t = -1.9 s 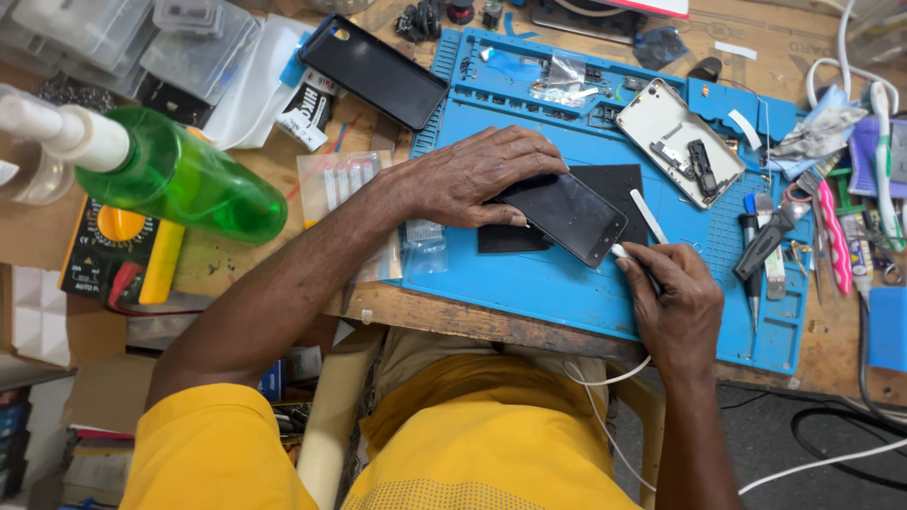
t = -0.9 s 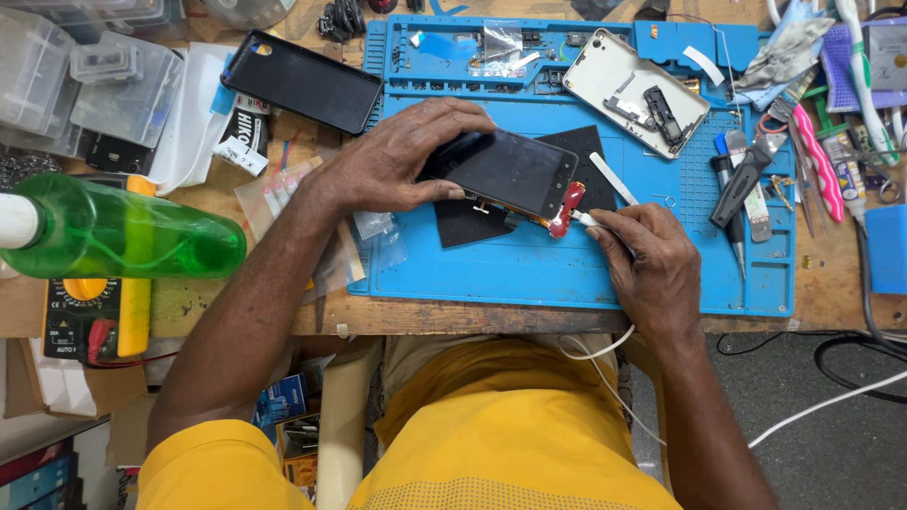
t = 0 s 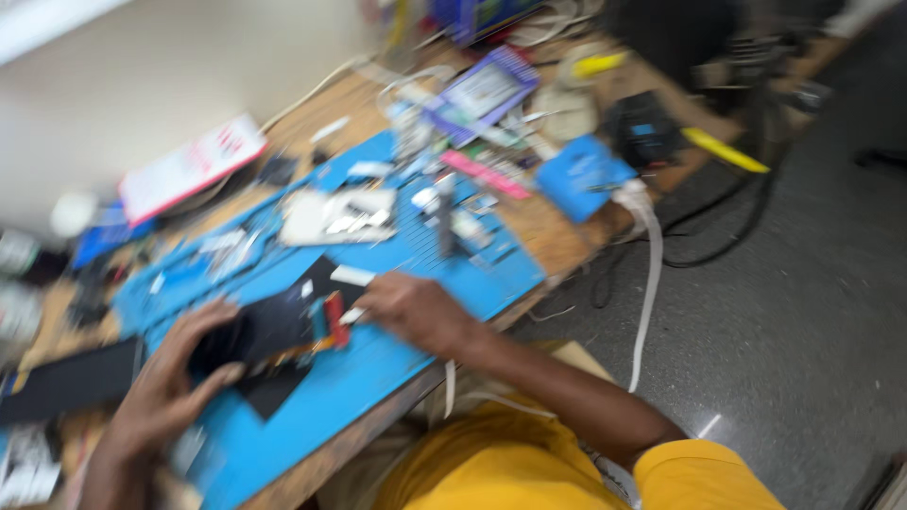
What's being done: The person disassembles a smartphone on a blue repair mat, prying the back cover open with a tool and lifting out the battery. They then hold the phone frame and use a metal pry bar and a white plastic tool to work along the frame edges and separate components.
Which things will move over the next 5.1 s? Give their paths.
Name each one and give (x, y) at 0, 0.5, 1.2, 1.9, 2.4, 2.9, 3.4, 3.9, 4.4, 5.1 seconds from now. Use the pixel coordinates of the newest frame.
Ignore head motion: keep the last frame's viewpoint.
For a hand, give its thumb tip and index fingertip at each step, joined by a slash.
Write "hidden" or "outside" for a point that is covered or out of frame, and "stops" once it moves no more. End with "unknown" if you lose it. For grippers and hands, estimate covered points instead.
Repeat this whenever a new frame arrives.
black smartphone screen and frame: (258, 331) (278, 328) (344, 352) (339, 347) (342, 352) (340, 349) (339, 352) (347, 358) (374, 441) (289, 397)
white charging cable: (449, 390) (427, 389) (421, 386) (421, 386) (424, 388) (422, 385) (422, 386) (420, 388) (440, 370) (460, 369)
left hand: (241, 371)/(234, 316) (228, 358)/(219, 291) (279, 359)/(255, 280) (279, 359)/(250, 283) (281, 361)/(253, 282) (280, 360)/(249, 280) (278, 361)/(250, 282) (285, 364)/(258, 284) (325, 376)/(285, 276) (289, 358)/(260, 283)
right hand: (368, 319)/(363, 308) (346, 310)/(351, 307) (343, 313)/(355, 306) (345, 315)/(359, 309) (346, 316)/(357, 307) (345, 315)/(354, 304) (345, 315)/(355, 305) (343, 316)/(351, 303) (360, 303)/(359, 293) (372, 303)/(369, 291)

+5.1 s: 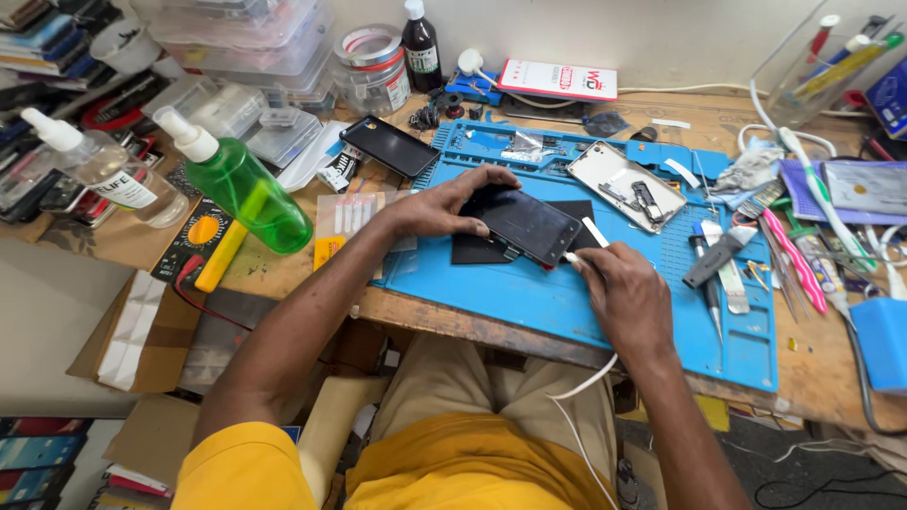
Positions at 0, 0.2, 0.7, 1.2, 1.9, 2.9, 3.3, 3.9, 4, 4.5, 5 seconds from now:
black smartphone screen and frame: (522, 222) (520, 200) (517, 169) (492, 149) (488, 142) (476, 134) (476, 134) (476, 134) (476, 134) (474, 153) (479, 177)
white charging cable: (592, 380) (590, 354) (588, 324) (582, 320) (585, 313) (582, 307) (601, 318) (609, 336) (601, 324) (576, 310) (576, 310)
circuit board with orange flex cable and red end: (531, 261) (531, 261) (531, 261) (531, 261) (531, 261) (536, 272) (534, 272) (525, 251) (525, 251) (528, 255) (521, 246)
left hand: (493, 242)/(526, 178) (488, 241)/(516, 182) (487, 250)/(516, 190) (469, 229)/(499, 170) (500, 233)/(516, 193) (567, 277)/(600, 230) (567, 273)/(591, 235) (529, 224)/(576, 172) (473, 240)/(530, 177) (475, 247)/(524, 169) (481, 256)/(529, 191)
right hand: (577, 263)/(582, 255) (579, 269)/(585, 259) (585, 280)/(590, 263) (585, 277)/(590, 263) (585, 277)/(591, 259) (580, 279)/(585, 261) (609, 281)/(612, 269) (636, 299)/(642, 276) (626, 289)/(633, 262) (588, 263)/(595, 232) (552, 254)/(559, 222)

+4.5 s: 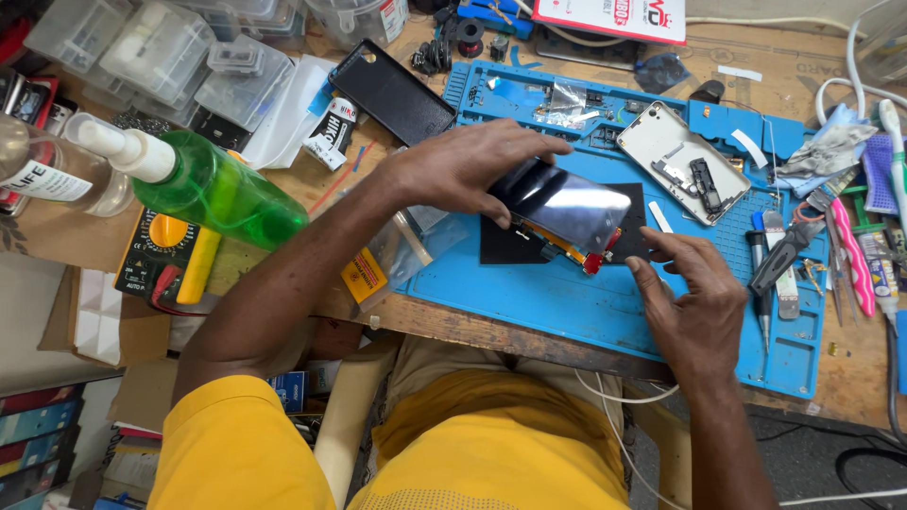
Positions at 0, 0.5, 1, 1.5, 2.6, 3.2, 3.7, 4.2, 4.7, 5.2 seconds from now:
black smartphone screen and frame: (564, 205) (561, 228) (553, 240) (547, 242) (554, 241) (549, 244) (548, 246) (515, 251) (515, 247) (507, 250)
circuit board with orange flex cable and red end: (564, 248) (557, 237) (549, 226) (542, 215) (527, 222) (529, 223) (526, 222) stops
black phone battery with yellow print: hidden hidden hidden (562, 227) (573, 234) (581, 235) (574, 233) (561, 239) stops
left hand: (501, 233)/(567, 144) (507, 241)/(567, 167) (519, 225)/(541, 190) (520, 229)/(538, 220) (514, 261)/(531, 186) (519, 267)/(540, 188) (516, 260)/(529, 186) (543, 270)/(555, 170) (512, 262)/(523, 192) (513, 260)/(505, 177)
right hand: (632, 262)/(644, 228) (592, 249)/(602, 212) (561, 252)/(576, 209) (577, 234)/(580, 227) (594, 280)/(597, 194) (615, 216)/(606, 184) (604, 217)/(602, 195) (560, 218)/(563, 193) (568, 222)/(559, 187) (555, 203)/(515, 185)

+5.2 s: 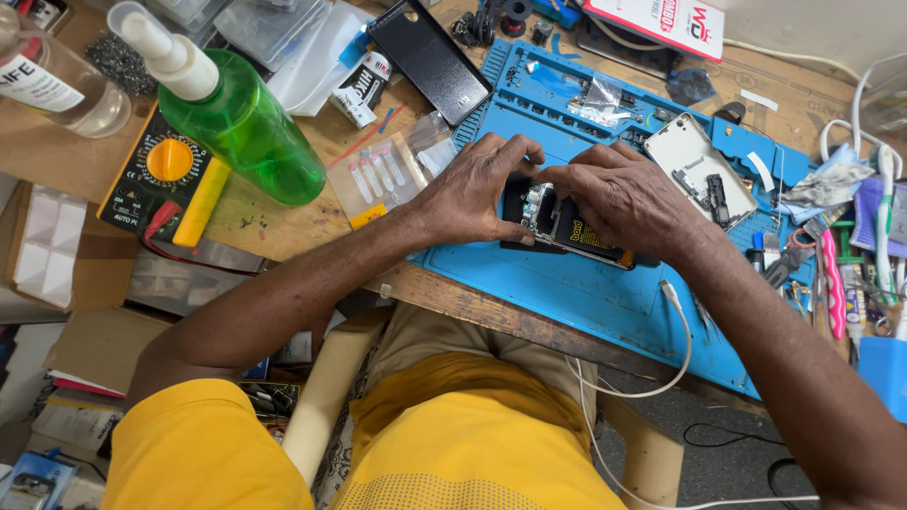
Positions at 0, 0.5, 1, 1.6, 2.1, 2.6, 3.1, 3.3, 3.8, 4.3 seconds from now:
black smartphone screen and frame: (571, 227) (573, 228) (575, 227) (582, 223) (584, 225) (575, 228) (570, 232) (571, 233) (585, 227) (596, 233)
circuit board with orange flex cable and red end: (541, 210) (542, 212) (545, 211) (548, 207) (577, 207) (551, 208) (542, 207) (543, 215) (586, 202) (623, 206)
black phone battery with yellow print: (587, 234) (589, 235) (590, 231) (600, 230) (669, 169) stops
left hand: (528, 246)/(534, 163) (526, 243)/(533, 162) (531, 247)/(541, 164) (525, 248)/(548, 168) (530, 242)/(545, 165) (531, 244)/(544, 162) (531, 241)/(544, 160) (528, 245)/(542, 161) (540, 242)/(553, 152) (581, 250)/(616, 156)
right hand: (576, 196)/(542, 173) (584, 205)/(536, 175) (601, 198)/(559, 159) (604, 247)/(602, 193) (699, 163)/(706, 142) (572, 215)/(552, 190) (574, 215)/(545, 205) (563, 203)/(532, 193) (636, 210)/(634, 176) (650, 228)/(645, 193)

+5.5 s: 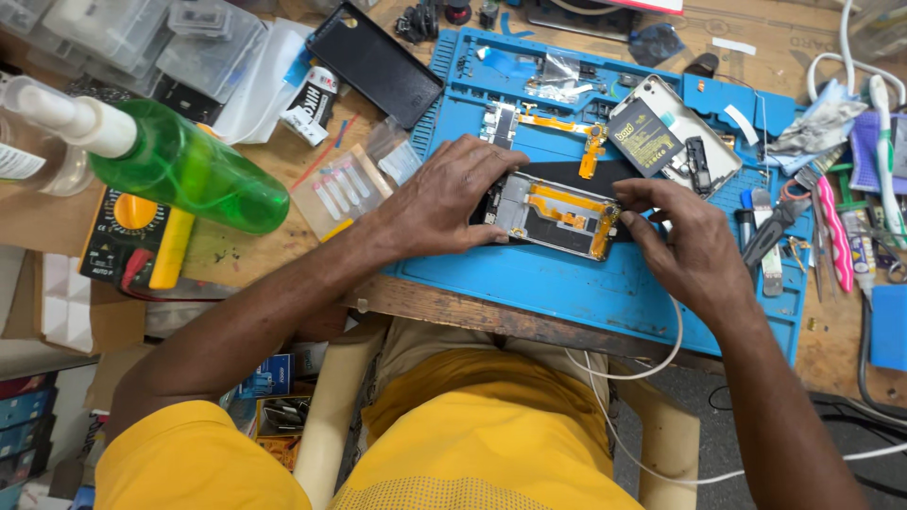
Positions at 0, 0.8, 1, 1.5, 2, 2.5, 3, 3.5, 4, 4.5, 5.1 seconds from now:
black smartphone screen and frame: (554, 217) (551, 219) (544, 222) (550, 223) (550, 223) (540, 213) (553, 222) (566, 233) stops
long silver metal pry tool: (670, 276) (670, 276) (670, 276) (670, 276) (670, 276) (670, 276) (707, 239) (771, 227) (761, 253) (748, 262) (759, 263)
left hand: (505, 244)/(526, 156) (516, 202)/(536, 180) (508, 205)/(526, 180) (530, 270)/(546, 186) (527, 263)/(546, 187) (554, 288)/(595, 254) (571, 271)/(597, 190) (564, 273)/(596, 191) (565, 273)/(595, 181) stops
right hand: (626, 216)/(620, 184) (653, 207)/(656, 177) (650, 229)/(649, 206) (619, 211)/(625, 201) (623, 214)/(632, 207) (637, 303)/(635, 285) (693, 280)/(699, 239) (700, 269)/(741, 241) (685, 265)/(703, 260) (668, 278)/(687, 271) (677, 284)/(700, 276)

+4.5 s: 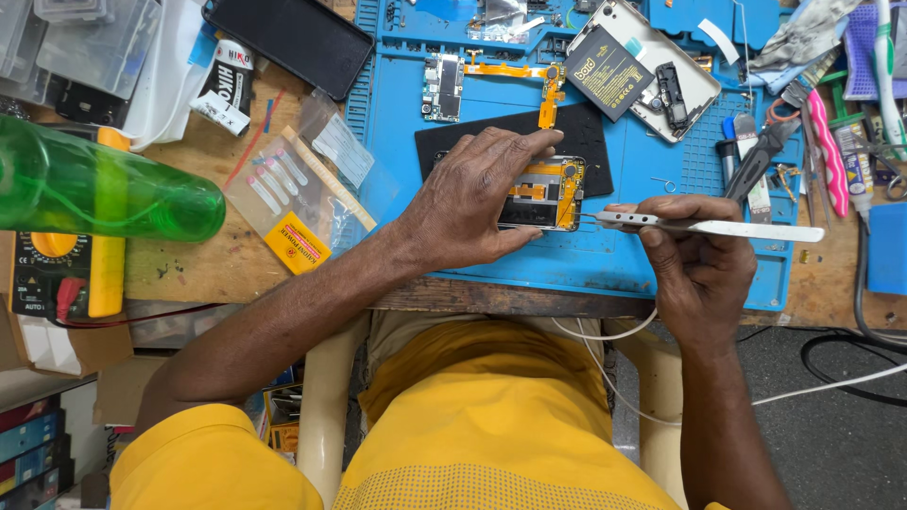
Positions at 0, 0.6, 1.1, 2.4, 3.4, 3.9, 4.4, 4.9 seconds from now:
long silver metal pry tool: (709, 227) (718, 230) (715, 230) (715, 228) (702, 244) (697, 232) (708, 261) (684, 261)
right hand: (644, 230)/(663, 219) (653, 235)/(678, 224) (650, 236)/(674, 227) (664, 225)/(687, 221) (663, 234)/(686, 228) (675, 218)/(690, 208) (667, 228)/(691, 229) (660, 221)/(677, 227)

